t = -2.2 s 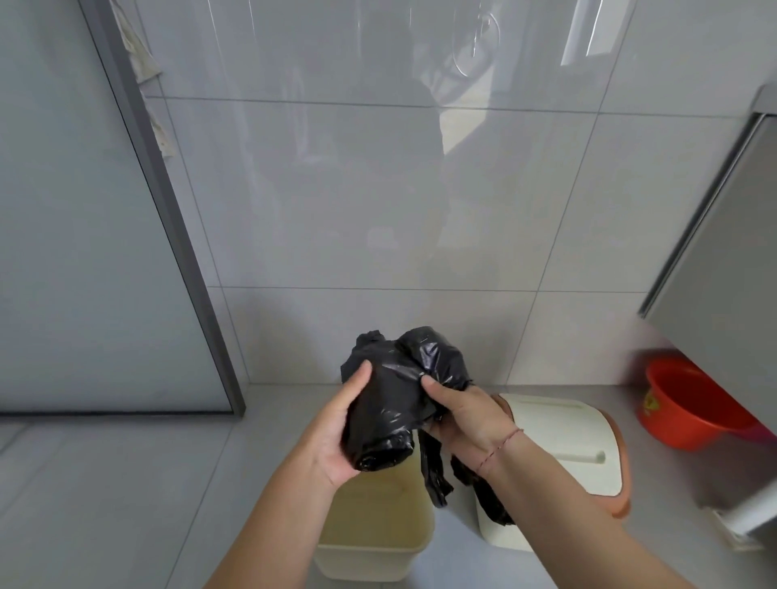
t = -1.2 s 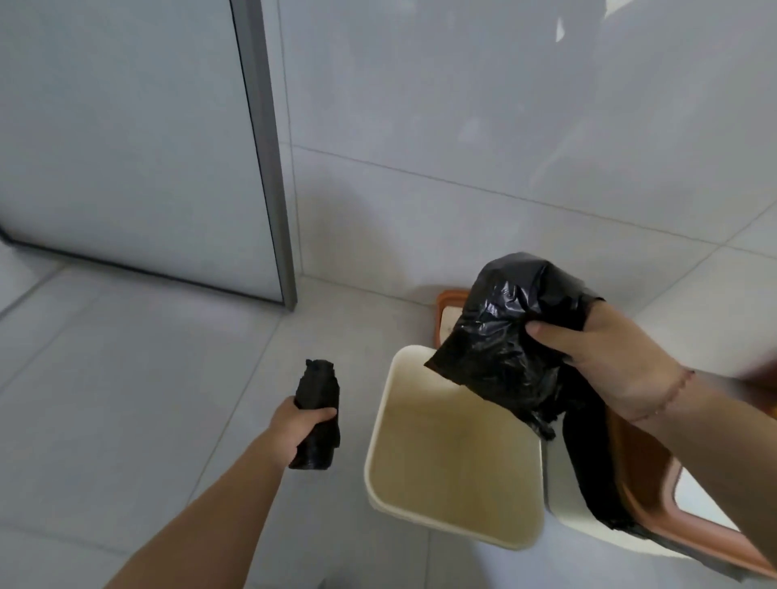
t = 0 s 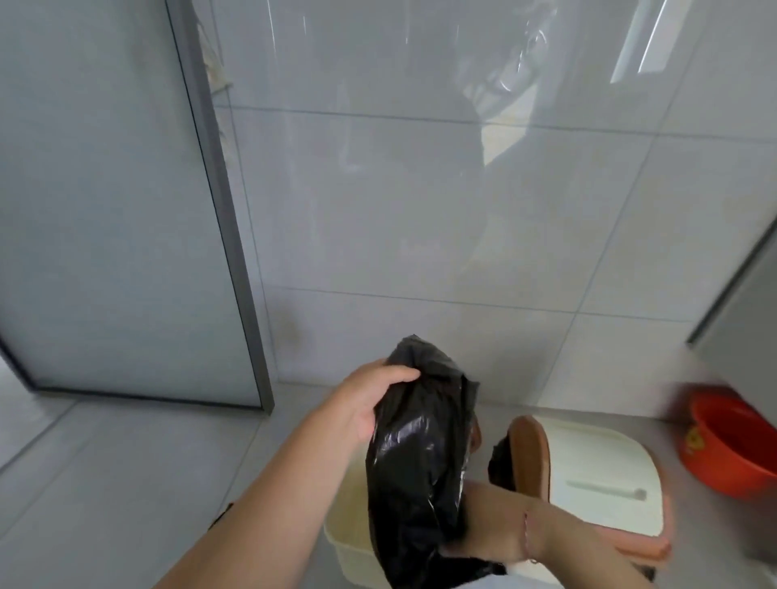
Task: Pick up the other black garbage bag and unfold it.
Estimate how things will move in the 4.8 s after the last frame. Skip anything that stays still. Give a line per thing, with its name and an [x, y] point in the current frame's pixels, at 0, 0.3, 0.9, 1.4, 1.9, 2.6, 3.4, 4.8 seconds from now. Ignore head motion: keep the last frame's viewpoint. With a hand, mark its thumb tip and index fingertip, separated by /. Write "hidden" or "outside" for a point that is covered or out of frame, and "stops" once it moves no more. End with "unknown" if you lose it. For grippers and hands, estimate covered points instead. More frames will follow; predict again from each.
black garbage bag: [420, 455] [470, 414] [459, 388] [433, 409] [439, 396] [410, 390] [435, 426] [512, 514]
left hand: [419, 377]/[426, 373] [451, 396]/[477, 391] [436, 376]/[442, 365] [350, 338]/[368, 336] [372, 359]/[387, 355] [387, 386]/[394, 383] [366, 415]/[356, 405] [442, 503]/[435, 428]
right hand: [430, 536]/[416, 506] [504, 376]/[458, 376] [483, 369]/[453, 362] [550, 366]/[544, 349] [502, 387]/[496, 378] [473, 434]/[457, 417] [499, 411]/[483, 409] [566, 382]/[552, 409]

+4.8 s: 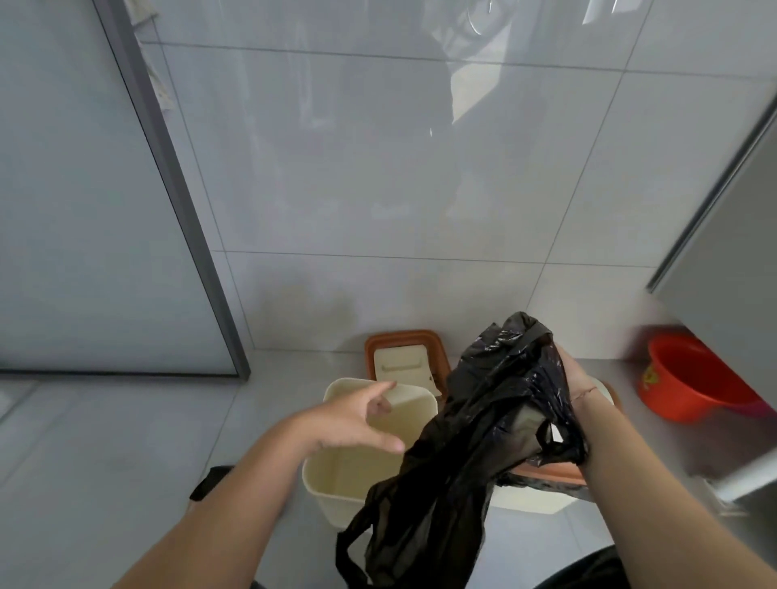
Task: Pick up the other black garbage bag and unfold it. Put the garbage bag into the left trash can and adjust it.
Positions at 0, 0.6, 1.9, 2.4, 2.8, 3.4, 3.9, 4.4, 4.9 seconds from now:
black garbage bag: [467, 449] [362, 423] [371, 443] [367, 435] [374, 442] [380, 445] [376, 437] [378, 448] [376, 451]
left hand: [404, 446]/[397, 380] [315, 364]/[302, 379] [317, 422]/[292, 371] [314, 387]/[314, 389] [330, 374]/[329, 390] [329, 415]/[325, 439] [320, 418]/[309, 438] [297, 500]/[304, 498] [309, 511]/[316, 509]
right hand: [518, 325]/[502, 349] [473, 396]/[467, 392] [362, 485]/[368, 458] [440, 404]/[432, 393] [435, 392]/[441, 408] [440, 405]/[429, 411] [421, 428]/[451, 436] [447, 480]/[441, 472] [432, 487]/[425, 484]

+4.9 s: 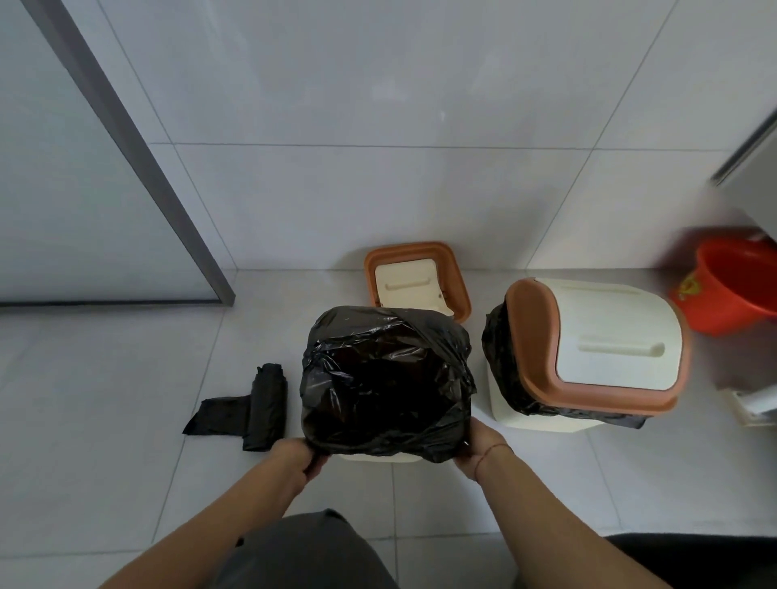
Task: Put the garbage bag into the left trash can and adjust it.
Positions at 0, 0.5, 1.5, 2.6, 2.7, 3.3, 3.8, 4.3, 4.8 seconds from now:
black garbage bag: [386, 384] [385, 377] [382, 387] [383, 430] [384, 432] [378, 433] [385, 419] [396, 397] [397, 442]
cream plastic trash can: [384, 457] [384, 457] [384, 457] [384, 457] [384, 457] [384, 457] [386, 431] [397, 421] [395, 456]
left hand: [314, 450]/[321, 448] [405, 433]/[403, 430] [408, 466]/[409, 439] [423, 317]/[430, 315] [427, 316]/[430, 316] [354, 309]/[350, 317] [323, 345]/[313, 355] [332, 392]/[326, 372] [334, 275]/[332, 291]
right hand: [451, 420]/[442, 415] [433, 396]/[483, 401] [462, 406]/[454, 403] [446, 327]/[445, 329] [445, 328]/[446, 332] [444, 361]/[451, 370] [444, 377]/[445, 366] [458, 360]/[462, 363] [441, 272]/[458, 267]

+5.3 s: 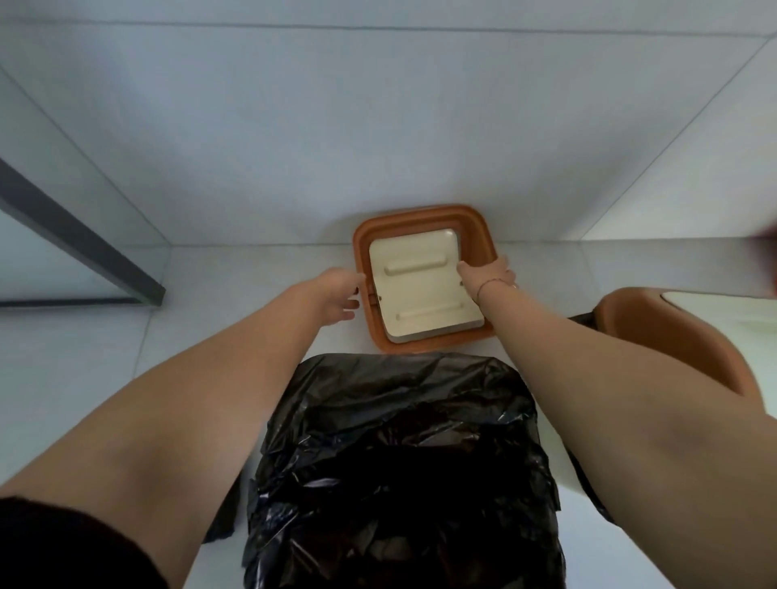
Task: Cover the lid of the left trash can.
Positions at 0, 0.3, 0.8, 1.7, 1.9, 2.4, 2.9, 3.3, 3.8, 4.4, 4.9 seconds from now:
black garbage bag: [403, 480] [403, 480] [403, 480] [403, 480] [403, 480] [403, 480] [403, 480] [403, 480] [399, 558] [407, 541] [409, 563]
cream plastic trash can: [403, 498] [403, 498] [403, 498] [403, 498] [403, 498] [403, 498] [403, 498] [403, 498] [396, 548] [389, 536] [389, 557]
brown and cream swing lid: [425, 279] [408, 261] [371, 166] [430, 446] [420, 510] [410, 465] [411, 479] [415, 510] [409, 521] [428, 468] [431, 475]
left hand: [368, 282]/[369, 285] [352, 255]/[365, 253] [203, 136]/[254, 134] [239, 446]/[267, 377] [264, 463]/[297, 424] [272, 454]/[297, 411] [267, 457]/[291, 420] [258, 484]/[280, 455] [251, 500]/[284, 473] [283, 445]/[310, 462] [282, 477]/[299, 445]
right hand: [460, 262]/[502, 259] [456, 243]/[482, 251] [559, 144]/[497, 168] [590, 435]/[553, 403] [560, 451]/[539, 402] [532, 444]/[519, 395] [535, 441]/[521, 408] [548, 467]/[525, 449] [548, 490]/[523, 494] [547, 416]/[528, 434] [548, 478]/[533, 478]

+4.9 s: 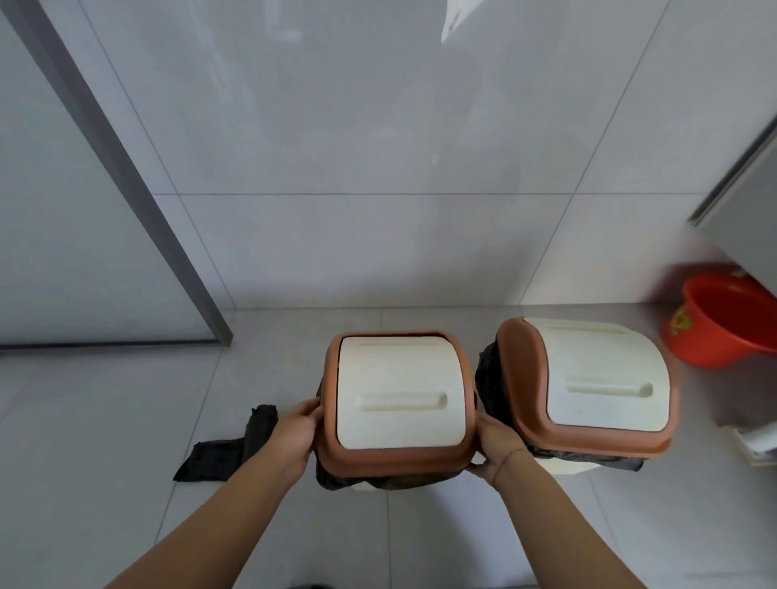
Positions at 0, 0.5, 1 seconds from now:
black garbage bag: [391, 482] [393, 448] [411, 454]
cream plastic trash can: [379, 486] [386, 456] [406, 467]
brown and cream swing lid: [398, 401] [393, 376] [401, 378]
left hand: [321, 408]/[328, 400] [320, 385]/[329, 393] [429, 305]/[433, 298]
right hand: [465, 414]/[455, 411] [466, 393]/[453, 390] [600, 317]/[591, 333]

